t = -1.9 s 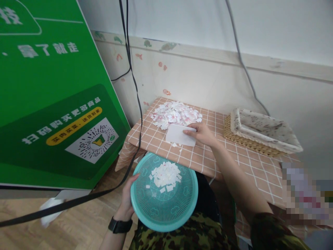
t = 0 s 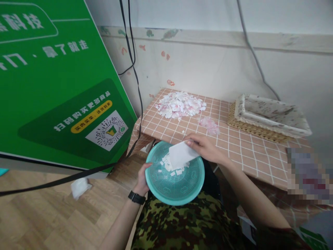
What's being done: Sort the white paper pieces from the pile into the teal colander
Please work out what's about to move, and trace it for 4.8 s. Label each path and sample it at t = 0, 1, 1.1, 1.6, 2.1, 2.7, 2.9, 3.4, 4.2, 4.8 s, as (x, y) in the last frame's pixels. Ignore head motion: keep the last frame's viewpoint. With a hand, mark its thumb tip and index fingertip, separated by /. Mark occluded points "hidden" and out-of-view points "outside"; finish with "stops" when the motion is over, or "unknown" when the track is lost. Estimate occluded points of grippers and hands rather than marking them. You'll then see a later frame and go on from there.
teal colander: (175, 173) (179, 177) (179, 177) (181, 178) (180, 177) (179, 178) (179, 178) (177, 178) (181, 178) (181, 181)
white scraper card: (183, 153) (200, 188) (204, 189) (214, 160) (217, 149) (213, 144) (229, 147) (242, 163) (276, 207) (207, 202)
left hand: (152, 163)/(157, 163) (158, 165)/(163, 166) (158, 165)/(163, 165) (157, 165)/(162, 165) (158, 165)/(162, 164) (158, 166)/(161, 165) (158, 166)/(160, 165) (157, 166)/(160, 164) (159, 166)/(162, 166) (160, 168)/(165, 169)
right hand: (187, 141)/(184, 146) (180, 165)/(181, 166) (181, 164)/(180, 165) (196, 134)/(196, 135) (207, 126)/(207, 125) (206, 121)/(210, 122) (227, 116)/(224, 125) unknown

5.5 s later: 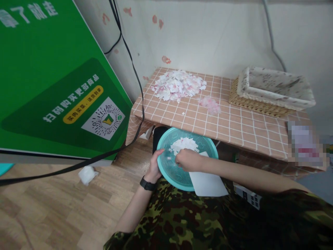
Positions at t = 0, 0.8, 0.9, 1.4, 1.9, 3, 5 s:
teal colander: (186, 159) (186, 158) (185, 159) (181, 157) (176, 155) (181, 161) (178, 161)
white scraper card: (208, 184) (202, 180) (208, 176) (225, 119) (230, 112) (202, 163) hidden
left hand: (163, 149)/(168, 151) (163, 149)/(167, 150) (162, 149)/(166, 150) (156, 149)/(161, 149) (153, 147)/(157, 147) (159, 150)/(163, 152) (156, 150)/(159, 152)
right hand: (181, 164)/(181, 165) (174, 163)/(176, 163) (176, 159)/(178, 161) (206, 99)/(212, 99) (214, 92)/(215, 93) (182, 141)/(181, 143) unknown

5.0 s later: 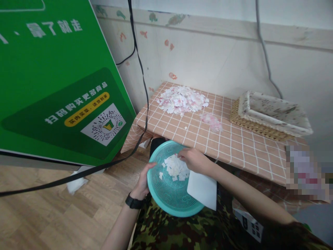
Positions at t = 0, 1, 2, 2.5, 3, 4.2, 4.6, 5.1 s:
teal colander: (178, 178) (177, 172) (179, 170) (179, 170) (178, 169) (176, 165) stops
white scraper card: hidden (207, 130) (223, 116) (222, 111) (216, 106) (210, 123) (193, 109) (199, 107)
left hand: (155, 164)/(159, 166) (156, 161)/(160, 162) (161, 160)/(164, 160) (160, 160)/(163, 160) (159, 159)/(162, 159) stops

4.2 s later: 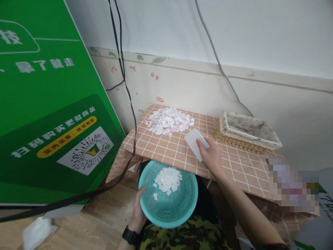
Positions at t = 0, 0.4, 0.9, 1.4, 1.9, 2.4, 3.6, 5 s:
white scraper card: (196, 143) (179, 131) (185, 128) (186, 129) (185, 131) (185, 133) stops
right hand: (198, 140)/(199, 137) (183, 130)/(182, 127) (187, 126)/(186, 125) (188, 127)/(187, 125) (186, 128)/(184, 128) stops

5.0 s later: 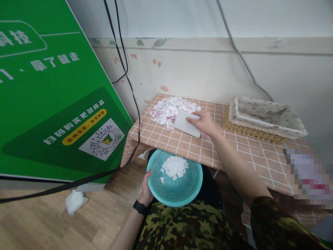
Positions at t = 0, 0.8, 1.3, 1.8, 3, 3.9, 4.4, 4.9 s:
white scraper card: (187, 124) (188, 124) (187, 126) (183, 127) (179, 125) (177, 126) (177, 127) (183, 126)
right hand: (188, 118)/(188, 118) (189, 118)/(190, 118) (188, 121)/(188, 121) (184, 122)/(184, 122) (182, 120)/(180, 120) (181, 120)/(181, 119) (180, 120)/(180, 119) (185, 120)/(185, 119)

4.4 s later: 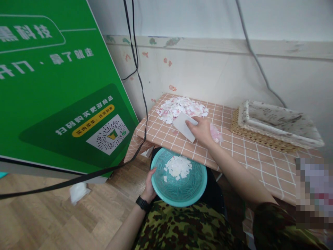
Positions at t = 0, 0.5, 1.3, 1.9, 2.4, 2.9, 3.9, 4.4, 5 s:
white scraper card: (185, 127) (191, 127) (192, 126) (193, 127) (185, 127) (176, 128) (157, 143) (191, 134) (214, 133)
right hand: (188, 121)/(188, 120) (193, 120)/(193, 120) (194, 120)/(194, 119) (194, 121)/(193, 121) (188, 124)/(187, 122) (182, 128)/(178, 127) (165, 153)/(158, 147) (197, 146)/(191, 137) (220, 131)/(217, 129)

